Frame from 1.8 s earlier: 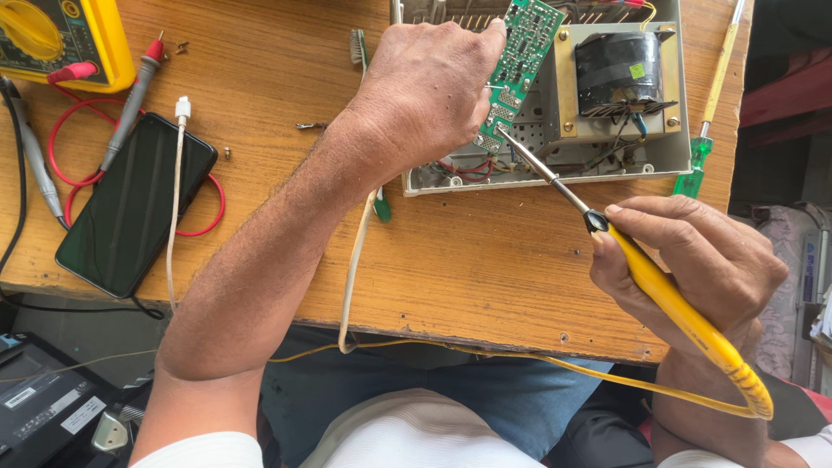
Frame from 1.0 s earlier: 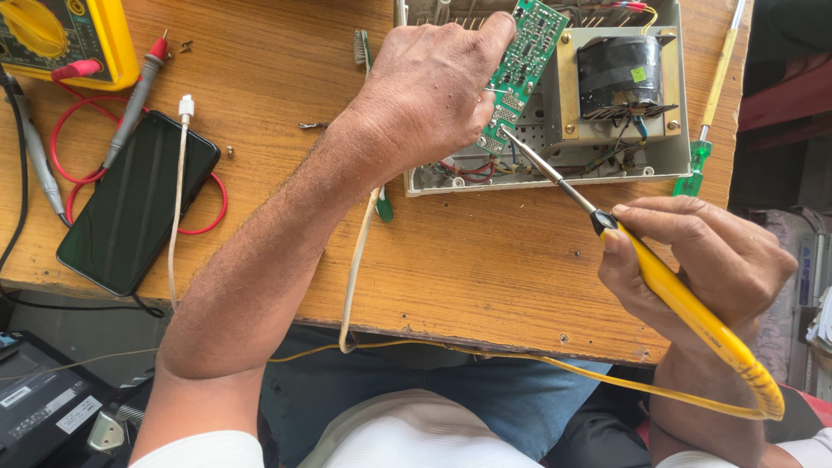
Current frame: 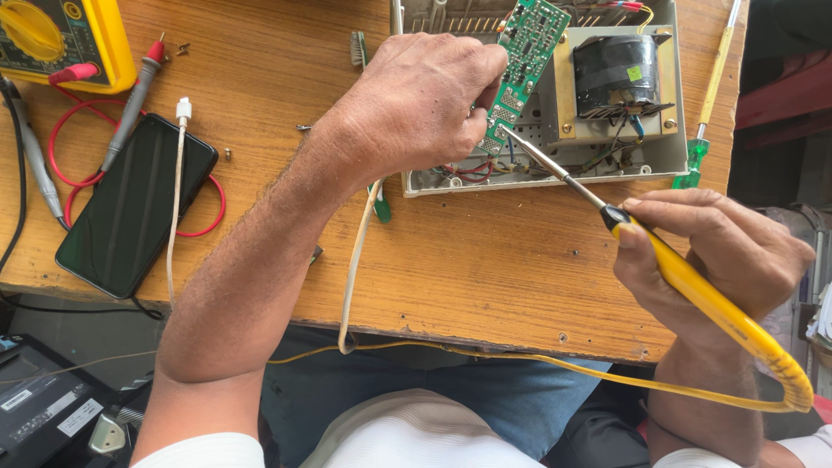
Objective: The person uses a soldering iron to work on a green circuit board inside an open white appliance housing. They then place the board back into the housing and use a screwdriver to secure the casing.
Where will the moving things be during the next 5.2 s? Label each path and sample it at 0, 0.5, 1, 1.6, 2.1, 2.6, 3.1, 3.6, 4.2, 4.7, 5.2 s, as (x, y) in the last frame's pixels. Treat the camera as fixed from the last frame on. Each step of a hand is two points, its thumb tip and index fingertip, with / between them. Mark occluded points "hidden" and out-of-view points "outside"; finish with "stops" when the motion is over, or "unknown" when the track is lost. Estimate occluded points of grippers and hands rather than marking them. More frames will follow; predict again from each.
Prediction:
yellow soldering iron: (663, 257) (654, 258) (617, 272) (622, 273) (616, 276) (612, 279) (588, 289) (595, 287) (606, 283) stops
left hand: (480, 105)/(477, 98) (481, 109)/(477, 97) (484, 107)/(476, 96) (482, 114)/(474, 100) (488, 114)/(478, 94) (493, 101)/(483, 81) (485, 97)/(490, 50) (478, 99)/(492, 33) (474, 97)/(492, 26) (473, 95)/(489, 37) (473, 95)/(489, 35)
right hand: (613, 216)/(640, 208) (608, 213)/(626, 201) (583, 229)/(611, 230) (592, 226)/(617, 229) (586, 228)/(606, 232) (562, 240)/(592, 236) (545, 257)/(566, 244) (552, 257)/(571, 241) (567, 257)/(598, 229) (565, 256)/(594, 233) (565, 253)/(590, 231)

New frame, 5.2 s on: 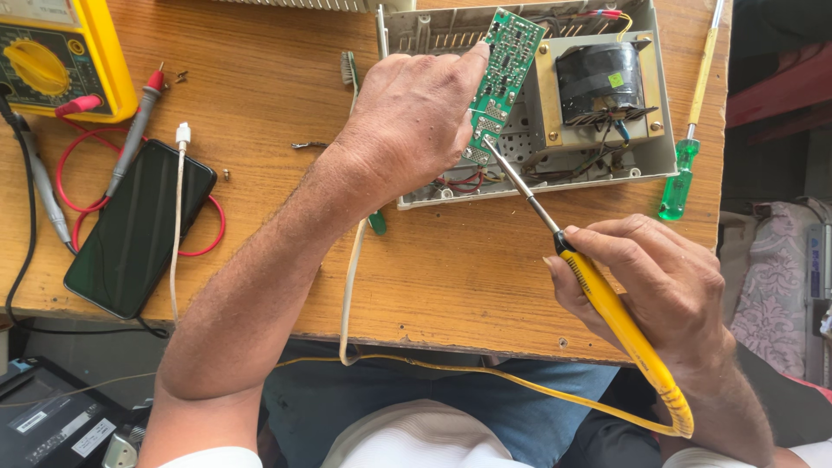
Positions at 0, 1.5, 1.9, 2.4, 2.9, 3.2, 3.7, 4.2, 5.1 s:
yellow soldering iron: (595, 287) (589, 293) (588, 295) (582, 297) (580, 297) (586, 295) (593, 290) (596, 290) (588, 290)
right hand: (553, 259)/(575, 237) (546, 264)/(555, 244) (547, 260)/(555, 240) (545, 265)/(544, 246) (541, 268)/(544, 246) (547, 262)/(556, 245) (551, 257)/(563, 238) (555, 258)/(567, 239) (546, 257)/(558, 238)

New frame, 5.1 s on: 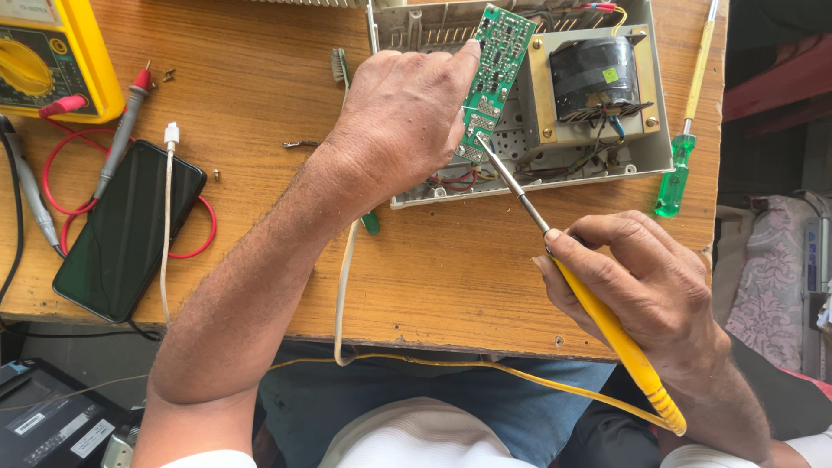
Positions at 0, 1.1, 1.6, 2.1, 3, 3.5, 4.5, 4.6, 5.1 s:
yellow soldering iron: (582, 290) (589, 290) (595, 287) (610, 277) (648, 242) stops
right hand: (540, 257)/(551, 238) (545, 256)/(556, 236) (551, 254)/(563, 232) (559, 245)/(578, 221) (591, 222)/(606, 196) stops

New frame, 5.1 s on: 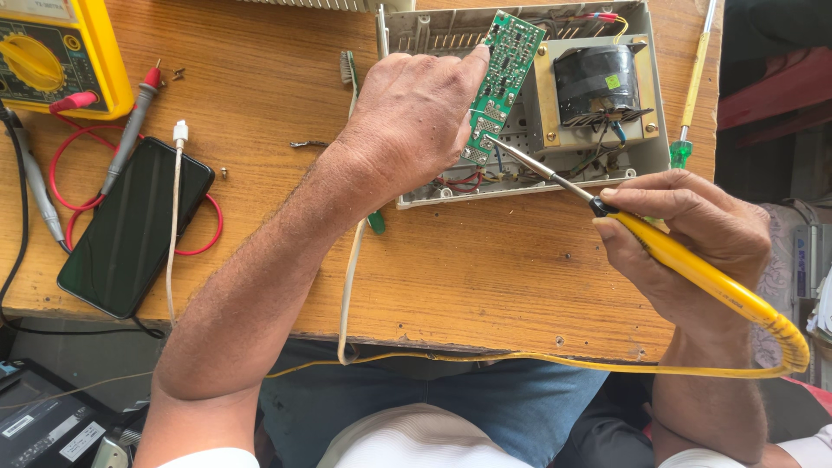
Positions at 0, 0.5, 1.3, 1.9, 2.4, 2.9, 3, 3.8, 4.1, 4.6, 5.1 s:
yellow soldering iron: (654, 242) (653, 242) (655, 243) (662, 241) (655, 241) (654, 240) (653, 240) (659, 238) (656, 239) (685, 209) (707, 159)
left hand: (457, 110)/(473, 53) (459, 111)/(472, 56) (459, 110)/(472, 55) (458, 110)/(471, 59) (461, 111)/(470, 61) (460, 109)/(476, 46) (458, 112)/(472, 50) (460, 110)/(472, 56) (460, 111)/(471, 58) (471, 113)/(483, 38) (457, 109)/(478, 53)
right hand: (598, 220)/(615, 197) (599, 221)/(614, 195) (597, 223)/(614, 199) (606, 219)/(624, 194) (599, 220)/(614, 194) (600, 220)/(615, 194) (598, 219)/(614, 193) (602, 218)/(618, 194) (600, 217)/(616, 191) (624, 207)/(634, 173) (649, 169)/(648, 145)

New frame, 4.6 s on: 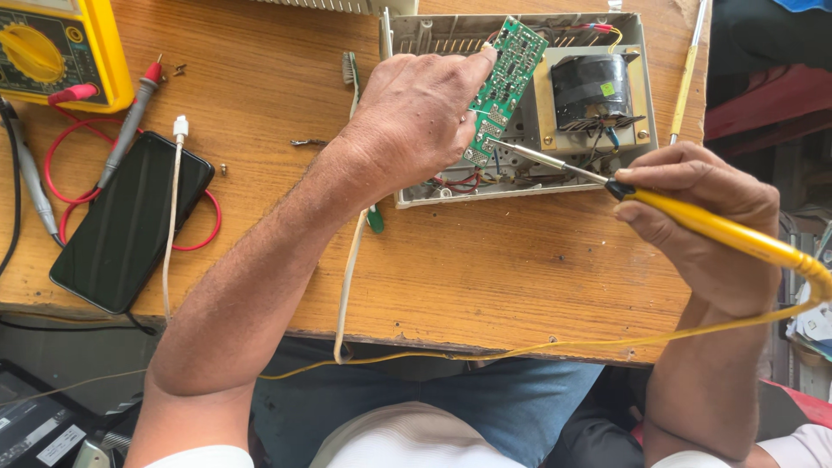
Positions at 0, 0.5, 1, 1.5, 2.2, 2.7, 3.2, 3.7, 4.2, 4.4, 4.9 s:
yellow soldering iron: (676, 211) (697, 163) (699, 89) (697, 92) (690, 95) (699, 91) (689, 90) (688, 102) (665, 191) (671, 190) (671, 186)
left hand: (472, 115)/(485, 43) (459, 111)/(480, 57) (448, 112)/(480, 56) (452, 107)/(486, 49) (444, 110)/(473, 74) (445, 112)/(477, 66) (450, 113)/(481, 56) (449, 111)/(474, 67) (444, 108)/(469, 75) stops
right hand: (619, 208)/(629, 176) (642, 172)/(642, 149) (656, 113)/(646, 92) (657, 114)/(648, 84) (654, 115)/(644, 88) (660, 111)/(653, 84) (651, 106)/(642, 80) (639, 117)/(634, 90) (611, 182)/(619, 152) (616, 182)/(627, 152) (615, 176)/(626, 148)

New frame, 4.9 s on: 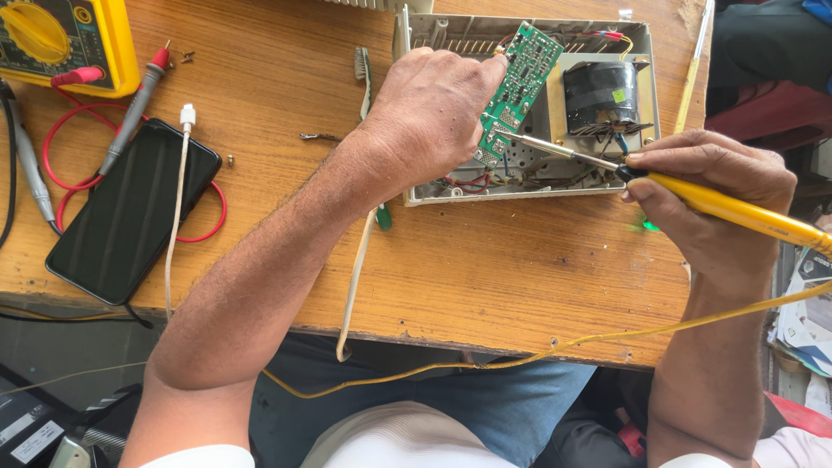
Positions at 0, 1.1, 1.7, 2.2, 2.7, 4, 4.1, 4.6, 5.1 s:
left hand: (460, 111)/(483, 81) (461, 112)/(489, 72) (461, 110)/(492, 66) (465, 110)/(493, 64) (465, 111)/(494, 66) (467, 111)/(492, 68) (469, 111)/(492, 69) (471, 109)/(495, 66) (473, 110)/(497, 63)

